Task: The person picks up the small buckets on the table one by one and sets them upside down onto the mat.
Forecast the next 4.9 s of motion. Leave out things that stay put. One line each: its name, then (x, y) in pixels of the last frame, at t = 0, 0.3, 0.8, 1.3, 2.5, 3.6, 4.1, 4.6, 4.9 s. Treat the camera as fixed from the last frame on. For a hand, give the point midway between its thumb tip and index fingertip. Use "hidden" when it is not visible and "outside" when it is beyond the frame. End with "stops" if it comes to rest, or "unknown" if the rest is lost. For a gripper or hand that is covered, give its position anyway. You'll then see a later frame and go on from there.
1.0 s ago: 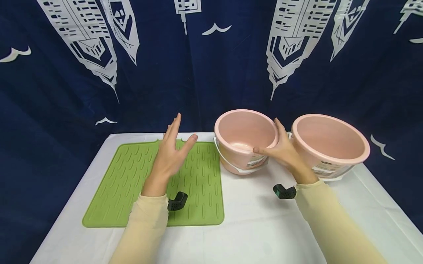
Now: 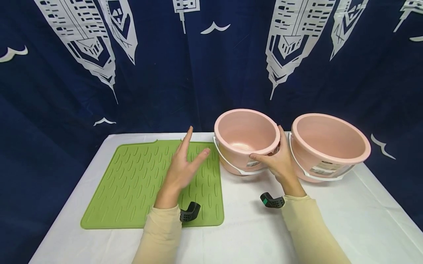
small pink bucket with white handle: (246, 142) (246, 142) (246, 142) (245, 142) (224, 138) (226, 155) (226, 154) (232, 149) (237, 145)
right hand: (270, 140) (271, 140) (269, 142) (267, 143) (254, 147) (267, 157) (261, 159) (269, 151) (275, 149)

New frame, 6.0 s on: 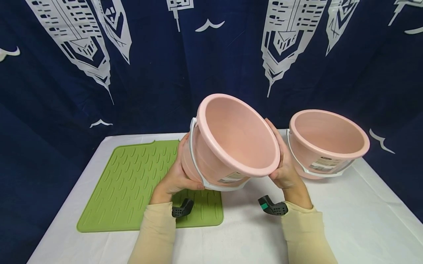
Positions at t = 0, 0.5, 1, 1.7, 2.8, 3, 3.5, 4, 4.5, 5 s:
small pink bucket with white handle: (230, 142) (221, 142) (212, 145) (221, 152) (222, 157) (222, 158) (222, 158) (223, 158) (223, 156) (221, 151)
left hand: (201, 156) (193, 152) (189, 149) (203, 154) (212, 159) (213, 160) (216, 161) (214, 160) (202, 158) (198, 154)
right hand: (273, 144) (274, 144) (272, 147) (257, 155) (234, 166) (232, 167) (232, 165) (230, 164) (235, 159) (242, 154)

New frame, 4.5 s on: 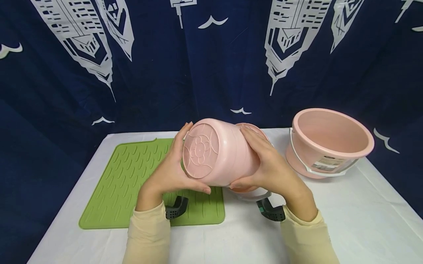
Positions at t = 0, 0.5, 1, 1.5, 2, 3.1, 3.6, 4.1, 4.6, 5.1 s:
small pink bucket with white handle: (225, 155) (224, 150) (219, 148) (223, 150) (226, 150) (202, 139) (147, 134) (124, 146) (123, 156) (121, 157)
left hand: (205, 157) (201, 152) (197, 145) (206, 151) (211, 152) (188, 136) (132, 123) (109, 131) (106, 141) (103, 144)
right hand: (238, 157) (245, 153) (244, 153) (254, 151) (251, 152) (251, 147) (259, 142) (260, 141) (263, 139) (270, 137)

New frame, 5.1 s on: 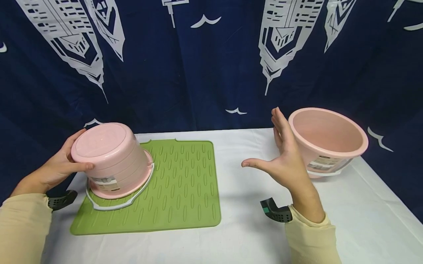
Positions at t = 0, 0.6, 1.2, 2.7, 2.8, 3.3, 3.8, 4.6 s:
small pink bucket with white handle: (325, 142) (325, 142) (325, 142) (324, 141) (324, 141) (315, 138) (271, 130) (237, 141)
left hand: (94, 147) (83, 109) (146, 119) (207, 147) (208, 147) (214, 152) (215, 149) (211, 145)
right hand: (264, 137) (281, 131) (313, 127) (337, 146) (337, 146) (331, 138) (296, 135) (269, 143)

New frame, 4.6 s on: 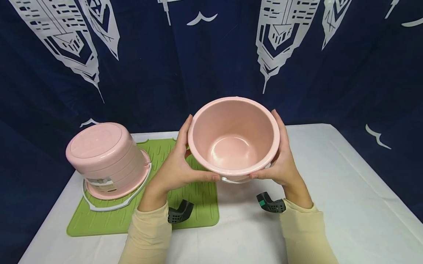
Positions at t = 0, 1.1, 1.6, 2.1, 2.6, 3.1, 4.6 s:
small pink bucket with white handle: (233, 139) (223, 146) (227, 170) (225, 184) (229, 161) (229, 143) (223, 143)
left hand: (208, 144) (197, 149) (195, 163) (192, 172) (187, 150) (192, 147) (197, 149)
right hand: (267, 142) (261, 148) (276, 152) (269, 169) (269, 157) (266, 150) (260, 153)

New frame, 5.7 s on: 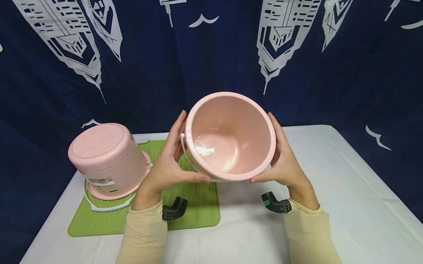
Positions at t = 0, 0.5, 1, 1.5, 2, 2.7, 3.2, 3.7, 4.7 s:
small pink bucket with white handle: (229, 137) (238, 130) (237, 129) (233, 136) (233, 137) (220, 137) (220, 141) (226, 144) (226, 151)
left hand: (200, 145) (192, 145) (195, 146) (194, 150) (201, 152) (193, 146) (199, 147) (206, 150) (212, 152)
right hand: (265, 148) (277, 140) (281, 138) (279, 140) (282, 141) (279, 141) (278, 144) (266, 147) (243, 155)

